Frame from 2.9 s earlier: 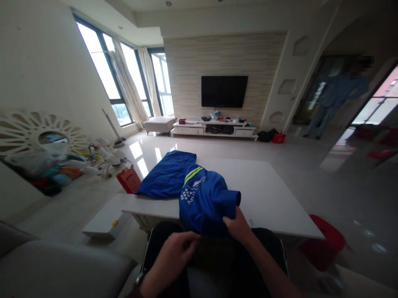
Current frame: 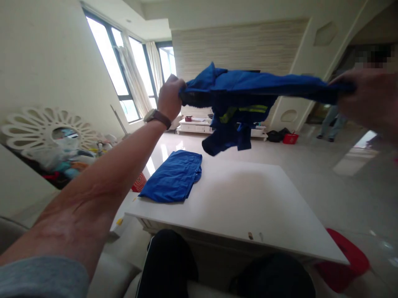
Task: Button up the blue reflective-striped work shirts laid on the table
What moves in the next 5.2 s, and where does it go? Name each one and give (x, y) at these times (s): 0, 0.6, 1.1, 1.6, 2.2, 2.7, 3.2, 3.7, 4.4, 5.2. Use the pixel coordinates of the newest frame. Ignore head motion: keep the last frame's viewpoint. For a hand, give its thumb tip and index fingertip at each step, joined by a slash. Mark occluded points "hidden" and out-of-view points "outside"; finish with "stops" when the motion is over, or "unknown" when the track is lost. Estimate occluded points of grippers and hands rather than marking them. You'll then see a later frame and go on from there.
blue work shirt with yellow reflective stripes: (239, 101) (225, 195) (232, 193) (231, 191) (228, 188) stops
left hand: (180, 82)/(179, 96) (185, 224)/(191, 221) (202, 224)/(204, 227) (220, 196)/(221, 198) (224, 195)/(225, 201) (224, 195)/(225, 203) (225, 197)/(223, 204) (225, 199)/(221, 206) (225, 202)/(222, 210) (205, 207)/(209, 198)
right hand: (334, 100)/(315, 107) (274, 244)/(263, 239) (232, 238)/(230, 226) (219, 225)/(218, 224) (225, 198)/(228, 200) (224, 200)/(225, 204) (224, 199)/(227, 205) (225, 202)/(223, 204) (260, 189)/(259, 187) (265, 189)/(266, 187)

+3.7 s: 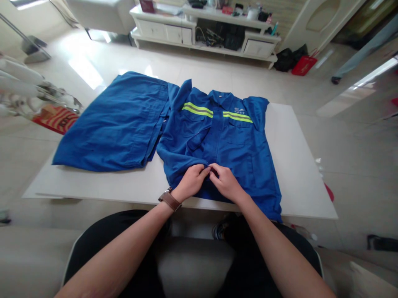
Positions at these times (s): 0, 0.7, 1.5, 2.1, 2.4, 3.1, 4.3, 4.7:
blue work shirt with yellow reflective stripes: (219, 147) (215, 146) (220, 149) (219, 147) (221, 148) (219, 151) (217, 157) (214, 168)
left hand: (210, 168)/(203, 178) (210, 175)/(204, 189) (178, 174)/(185, 160) (208, 204)/(217, 195) (179, 147)/(181, 141) (185, 169)/(184, 155) (174, 180)/(176, 177) (175, 176)/(179, 169)
right hand: (210, 172)/(207, 174) (275, 151)/(272, 147) (290, 155)/(296, 152) (290, 154)/(295, 151) (306, 157)/(316, 153) (312, 158)/(322, 156) (217, 201)/(213, 178) (217, 219)/(211, 190)

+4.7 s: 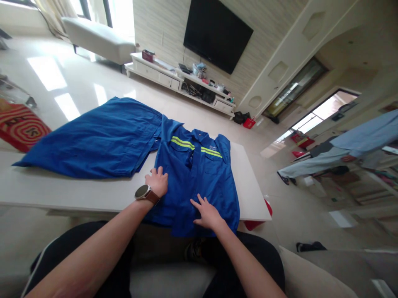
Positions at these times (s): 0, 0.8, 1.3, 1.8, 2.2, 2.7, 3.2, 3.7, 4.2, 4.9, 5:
blue work shirt with yellow reflective stripes: (196, 180) (193, 180) (195, 186) (193, 185) (196, 184) (195, 182) (196, 181) (195, 179) (197, 173) (203, 175) (203, 175)
left hand: (164, 185)/(166, 180) (175, 196)/(179, 191) (182, 194)/(184, 190) (179, 196)/(183, 196) (180, 194)/(183, 197) (181, 194)/(185, 191) (192, 203)/(199, 186) (191, 196)/(195, 184) (188, 196)/(192, 187) (166, 208)/(167, 192) (138, 234)/(139, 212)
right hand: (195, 226)/(191, 200) (201, 209)/(200, 195) (201, 183)/(202, 181) (200, 165)/(199, 162) (202, 165)/(202, 165) (218, 155)/(217, 155) (222, 152)/(222, 150) (196, 175)/(195, 164) (197, 154)/(197, 146) (240, 270)/(243, 248) (238, 282)/(244, 259)

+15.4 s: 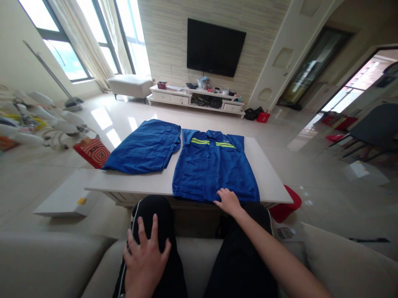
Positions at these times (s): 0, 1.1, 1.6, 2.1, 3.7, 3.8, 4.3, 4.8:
left hand: (163, 238)/(155, 216) (162, 239)/(155, 216) (163, 237)/(154, 215) (172, 221)/(170, 211) (170, 176)/(168, 178) (174, 177)/(172, 178) (187, 180)/(189, 179) (189, 199)/(191, 192)
right hand: (216, 202)/(217, 197) (250, 177)/(249, 177) (247, 178)/(246, 179) (257, 191)/(259, 192) (248, 199)/(248, 203) (249, 199)/(248, 203) (246, 197)/(246, 193) (241, 204)/(236, 190)

